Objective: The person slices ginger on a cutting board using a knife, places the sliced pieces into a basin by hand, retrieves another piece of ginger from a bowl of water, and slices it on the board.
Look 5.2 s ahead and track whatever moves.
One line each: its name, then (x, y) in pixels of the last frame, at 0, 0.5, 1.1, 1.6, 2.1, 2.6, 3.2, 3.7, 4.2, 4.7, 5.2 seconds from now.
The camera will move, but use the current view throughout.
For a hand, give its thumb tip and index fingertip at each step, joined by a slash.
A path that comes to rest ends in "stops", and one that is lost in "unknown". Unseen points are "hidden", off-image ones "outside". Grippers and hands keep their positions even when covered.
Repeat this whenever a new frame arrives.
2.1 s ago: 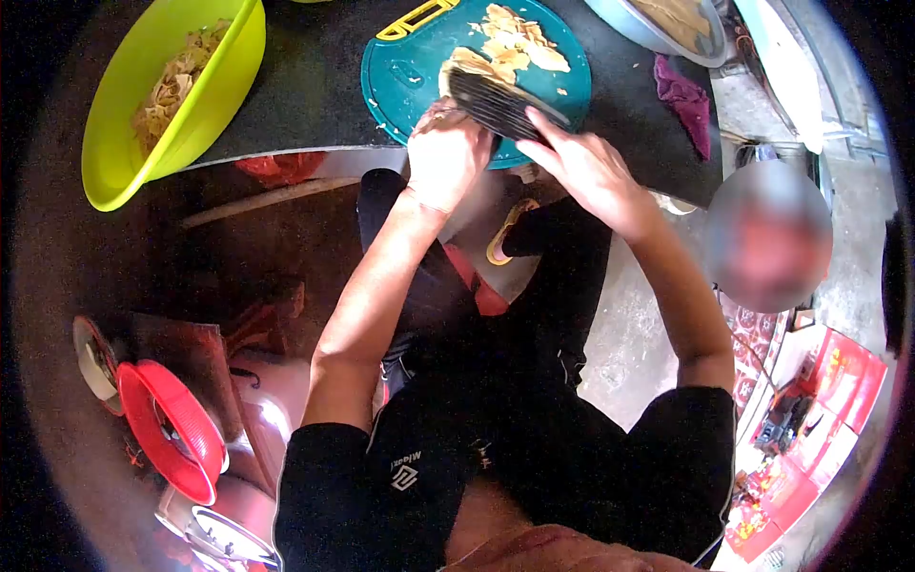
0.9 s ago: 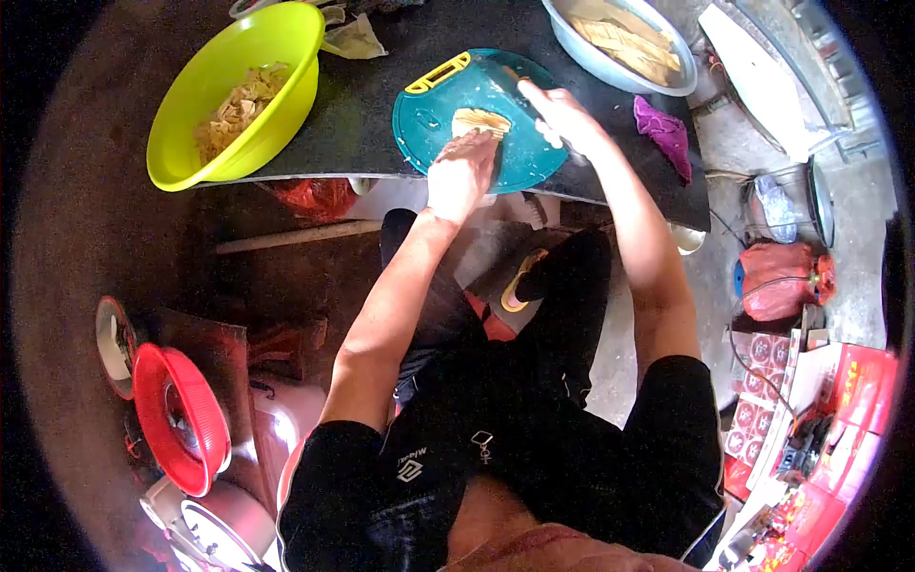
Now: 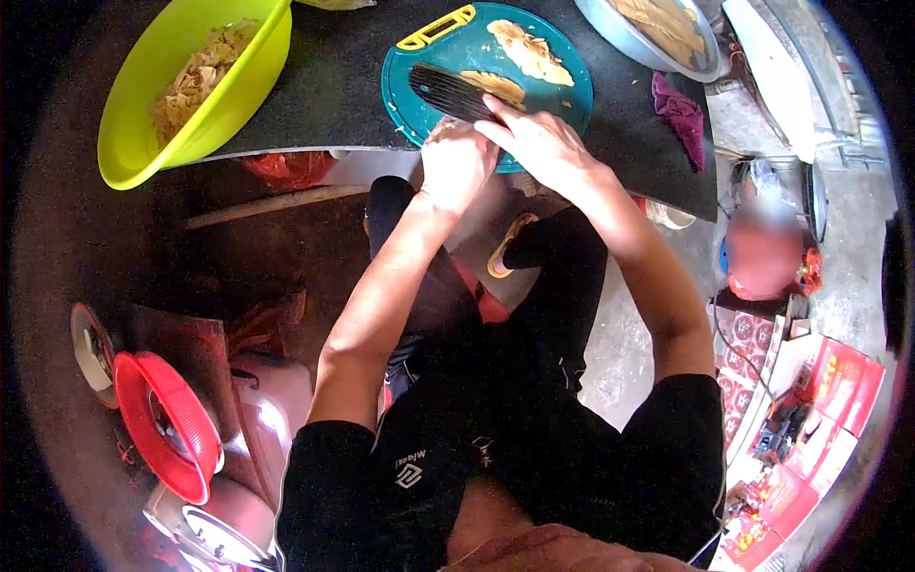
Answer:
dark ribbed kitchen knife: (460, 96) (472, 93) (481, 75) (499, 120) (504, 118) (507, 112) (530, 60) (498, 118) (512, 114) (490, 99) (453, 96)
left hand: (490, 140)/(479, 140) (493, 137)/(489, 134) (498, 126)/(498, 118) (494, 138)/(488, 128) (494, 141)/(486, 129) (496, 133)/(490, 127) (495, 130)/(510, 106) (482, 136)/(482, 123) (480, 134)/(484, 122) (478, 139)/(480, 126) (481, 139)/(477, 138)
right hand: (487, 134)/(488, 105) (494, 128)/(503, 97) (510, 100)/(509, 85) (532, 158)/(534, 133) (518, 155)/(531, 122) (529, 148)/(531, 119) (558, 90)/(560, 88) (525, 159)/(533, 121) (535, 156)/(545, 121) (526, 136)/(523, 115) (478, 131)/(484, 95)

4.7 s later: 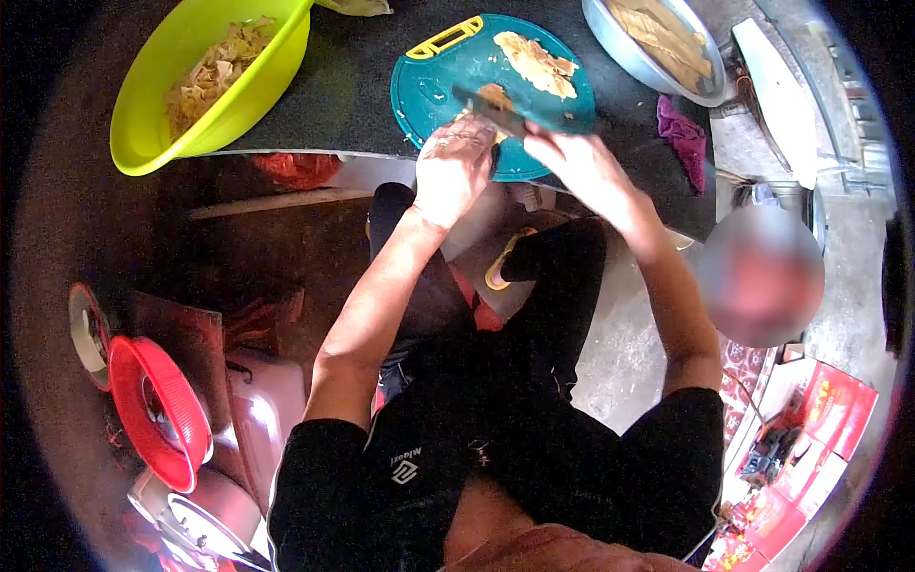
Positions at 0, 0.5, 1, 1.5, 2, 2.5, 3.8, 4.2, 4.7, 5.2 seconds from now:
dark ribbed kitchen knife: (497, 114) (461, 108) (478, 104) (533, 98) (487, 117) (502, 140) (498, 116) (505, 102) (522, 147) (468, 100)
large pale yellow ginger piece: (486, 114) (489, 99) (485, 91) (491, 114) (487, 101) (487, 105) (477, 123) (481, 116) (493, 107) (487, 95)
left hand: (484, 152)/(486, 140) (486, 153)/(483, 152) (485, 150)/(486, 139) (484, 147)/(494, 133) (485, 152)/(486, 143) (486, 157)/(486, 140) (490, 146)/(488, 143) (486, 141)/(493, 131) (492, 155)/(489, 149) (501, 146)/(490, 145)
right hand: (529, 153)/(528, 131) (484, 144)/(492, 109) (501, 141)/(512, 112) (552, 124)/(557, 113) (520, 161)/(511, 135) (529, 183)/(539, 151) (514, 147)/(527, 118) (519, 124)/(531, 127) (543, 183)/(553, 159) (491, 134)/(506, 107)

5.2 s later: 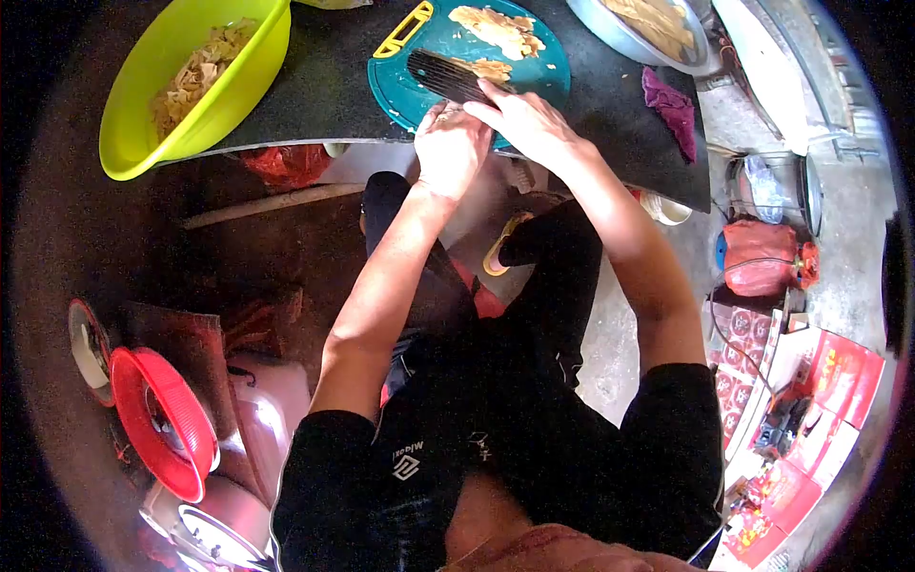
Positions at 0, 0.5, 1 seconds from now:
dark ribbed kitchen knife: (453, 80) (465, 67) (494, 113)
large pale yellow ginger piece: (472, 74) (462, 96) (457, 87)
left hand: (489, 123)/(478, 123) (489, 117)/(487, 108) (470, 125)/(470, 109)
right hand: (478, 111)/(491, 86) (483, 96)/(495, 77) (523, 152)/(531, 122)

